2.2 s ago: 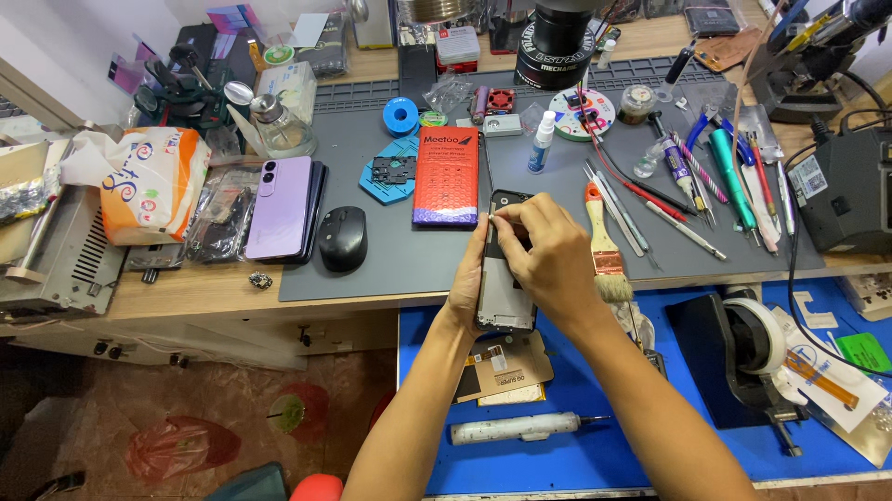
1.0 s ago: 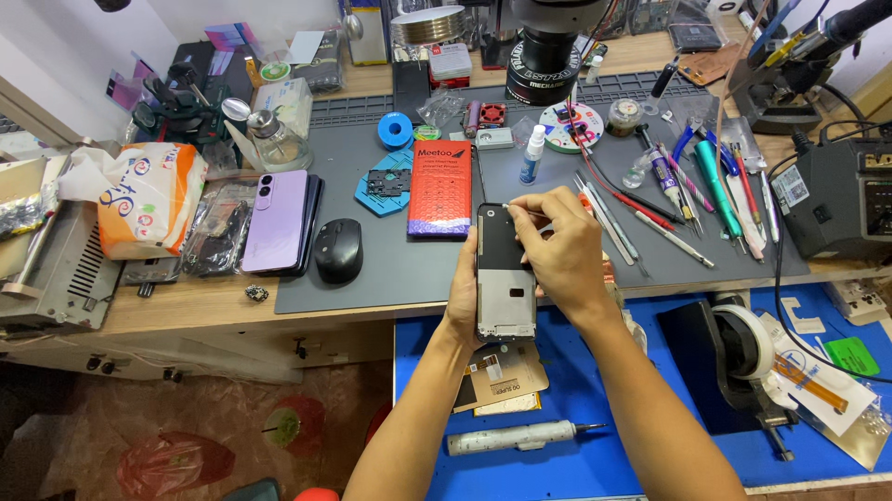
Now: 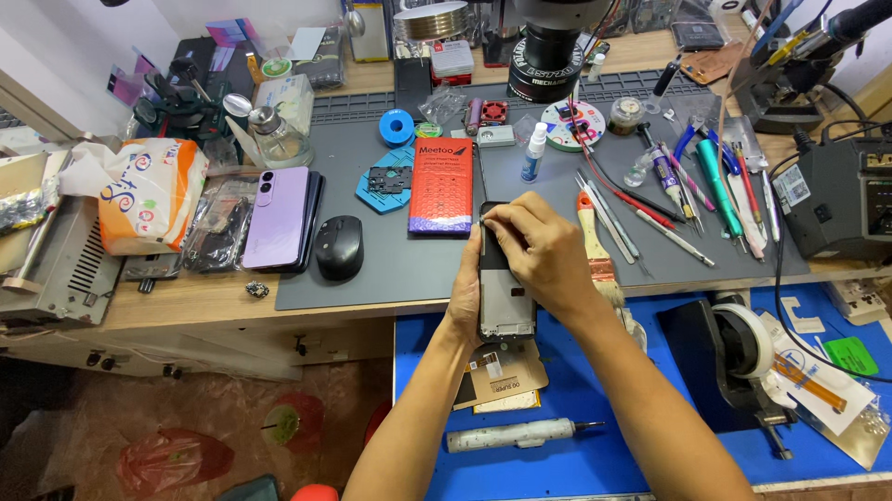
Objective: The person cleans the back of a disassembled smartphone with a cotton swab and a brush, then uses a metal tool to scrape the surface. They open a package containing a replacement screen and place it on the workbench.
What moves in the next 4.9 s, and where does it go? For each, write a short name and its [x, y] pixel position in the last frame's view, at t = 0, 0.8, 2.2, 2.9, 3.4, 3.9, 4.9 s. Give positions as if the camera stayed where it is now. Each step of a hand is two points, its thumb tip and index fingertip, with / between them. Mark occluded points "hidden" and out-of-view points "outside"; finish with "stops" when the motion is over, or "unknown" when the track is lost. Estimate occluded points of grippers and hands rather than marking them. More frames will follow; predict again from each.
white cotton swab: hidden [570, 217] hidden [549, 404] stops
silver metal scraping knife: [675, 238] [675, 238] [675, 238] [675, 238] [680, 241] [702, 208] [689, 232]
right hand: [489, 216]/[487, 216] [557, 213]/[557, 213] [542, 261]/[543, 265] [571, 374]/[555, 346] [625, 245]/[625, 232] [688, 216]/[693, 237] [687, 225]/[691, 220]

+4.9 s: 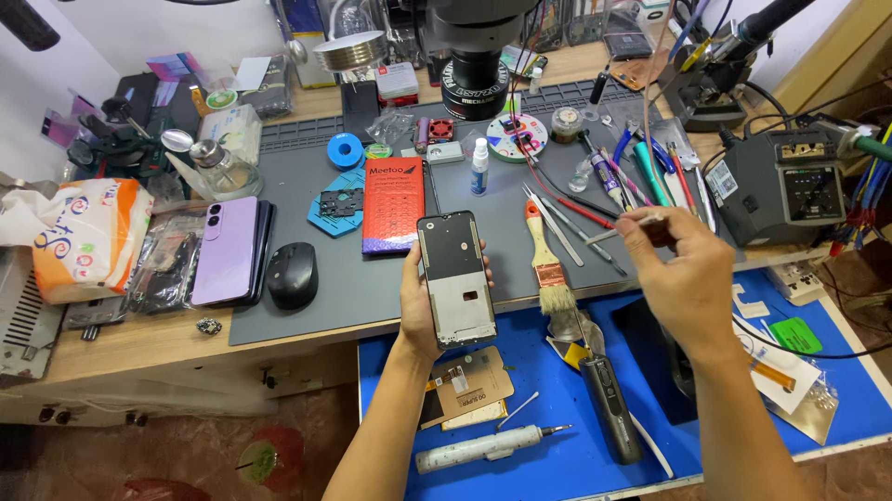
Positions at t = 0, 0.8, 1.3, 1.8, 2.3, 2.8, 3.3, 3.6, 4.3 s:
silver metal scraping knife: [622, 231] [520, 199] [516, 202] [521, 200] [531, 200] [537, 227] [530, 259] [535, 288] [553, 352]
right hand: [622, 224]/[625, 219] [471, 206]/[472, 199] [470, 210]/[468, 199] [473, 209]/[475, 201] [483, 206]/[485, 201] [490, 218]/[498, 214] [490, 247]/[495, 243] [492, 274]/[497, 271] [507, 330]/[512, 332]

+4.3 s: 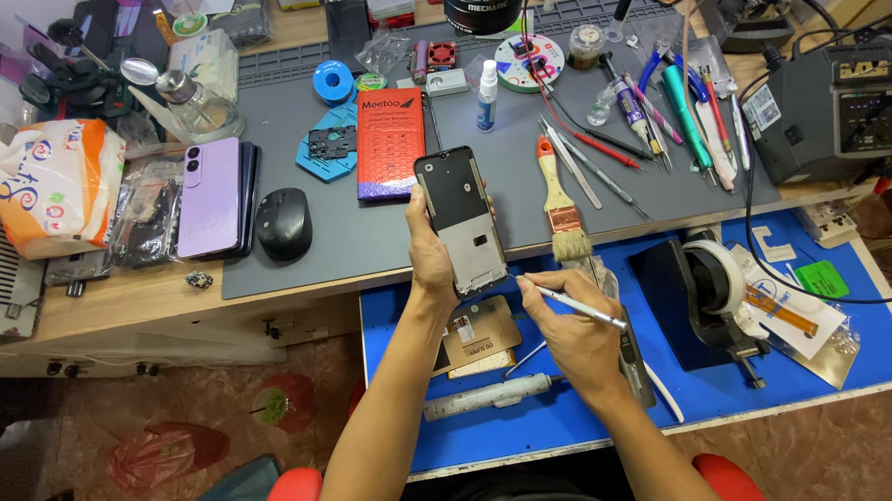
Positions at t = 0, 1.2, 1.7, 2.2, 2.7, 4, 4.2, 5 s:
silver metal scraping knife: [571, 303] [478, 185] [475, 193] [481, 208] [488, 243] [515, 343] [522, 323] [509, 323]
right hand: [520, 281]/[526, 282] [429, 172]/[426, 162] [429, 177]/[422, 175] [437, 192]/[430, 192] [444, 224]/[432, 225] [471, 329]/[460, 314] [477, 308]/[470, 300] [464, 307]/[459, 299]

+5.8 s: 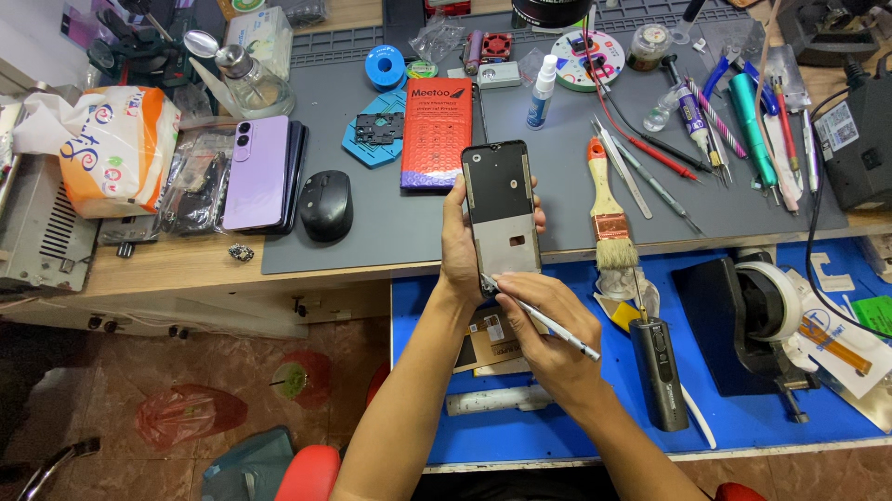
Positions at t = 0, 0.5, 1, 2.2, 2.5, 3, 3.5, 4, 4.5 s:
silver metal scraping knife: [544, 320] [538, 330] [544, 346] [594, 333] [603, 325] [572, 322] [580, 322] [601, 323] [617, 313]
left hand: [460, 178]/[537, 179] [457, 179]/[534, 178] [464, 176]/[538, 183] [477, 177]/[551, 191] stops
right hand: [496, 293]/[497, 285] [493, 302]/[491, 296] [505, 325]/[495, 312] [549, 315]/[533, 312] [546, 311]/[537, 303] [519, 313]/[514, 308] [525, 313]/[520, 311] [549, 312]/[540, 311] [561, 305]/[559, 301]

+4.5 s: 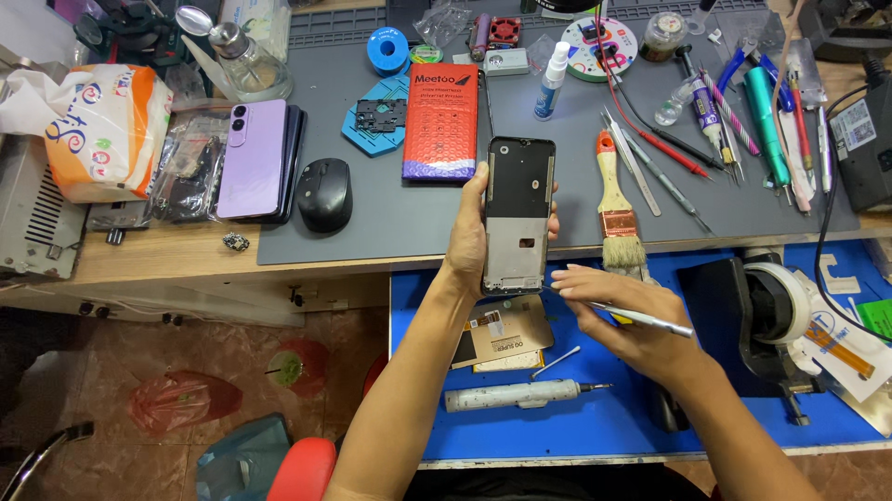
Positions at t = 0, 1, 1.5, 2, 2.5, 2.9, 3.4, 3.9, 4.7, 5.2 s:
disassembled smartphone frame: [517, 216] [518, 220] [513, 224] [513, 223] [511, 224] [512, 224] [514, 225] [517, 222] [512, 221] [531, 234]
silver metal scraping knife: [624, 313] [653, 270] [587, 147] [591, 141] [585, 145] [582, 146] [582, 143] [705, 206] [590, 350] [590, 350]
wooden paintbrush with red-tipped handle: [615, 202] [615, 202] [615, 202] [615, 202] [615, 202] [615, 202] [615, 202] [615, 202] [615, 202] [730, 151]
left hand: [485, 168]/[558, 186] [482, 166]/[558, 183] [486, 177]/[550, 187] [480, 175]/[546, 191] [477, 178]/[544, 192] [477, 177]/[542, 192] [488, 172]/[545, 178] [483, 171]/[554, 184] [471, 171]/[555, 184] [494, 186]/[569, 193]
right hand: [566, 304]/[565, 300] [594, 254]/[594, 245] [535, 141]/[540, 141] [533, 139]/[549, 133] [536, 140]/[549, 141] [542, 140]/[555, 142] [539, 138]/[550, 137] [642, 211]/[644, 216] [615, 258]/[648, 302] [688, 160]/[683, 157]

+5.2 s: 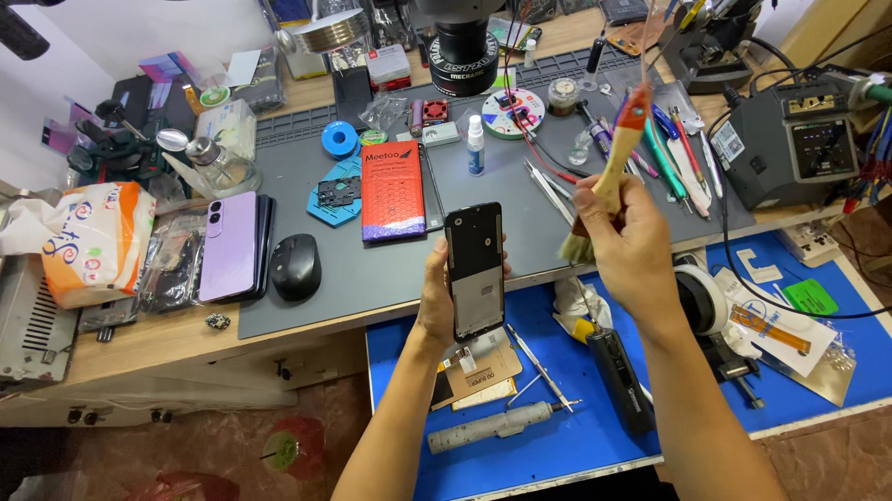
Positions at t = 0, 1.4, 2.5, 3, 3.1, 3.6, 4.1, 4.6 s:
disassembled smartphone frame: [475, 271] [467, 261] [457, 264] [462, 259] [460, 260] [459, 261] [462, 264] [458, 269]
wooden paintbrush with red-tipped handle: [608, 181] [557, 294] [525, 304] [547, 363] [575, 332] [555, 335] [558, 340] [583, 303]
left hand: [435, 236]/[502, 233] [421, 236]/[484, 219] [411, 235]/[478, 219] [420, 245]/[476, 218] [419, 246]/[472, 217] [416, 242]/[472, 218] [420, 247]/[477, 221] [411, 273]/[462, 223]
right hand: [578, 192]/[578, 190] [518, 299]/[525, 290] [509, 325]/[503, 318] [514, 360]/[511, 339] [548, 322]/[541, 306] [546, 339]/[529, 317] [525, 340]/[515, 323] [543, 305]/[558, 290]

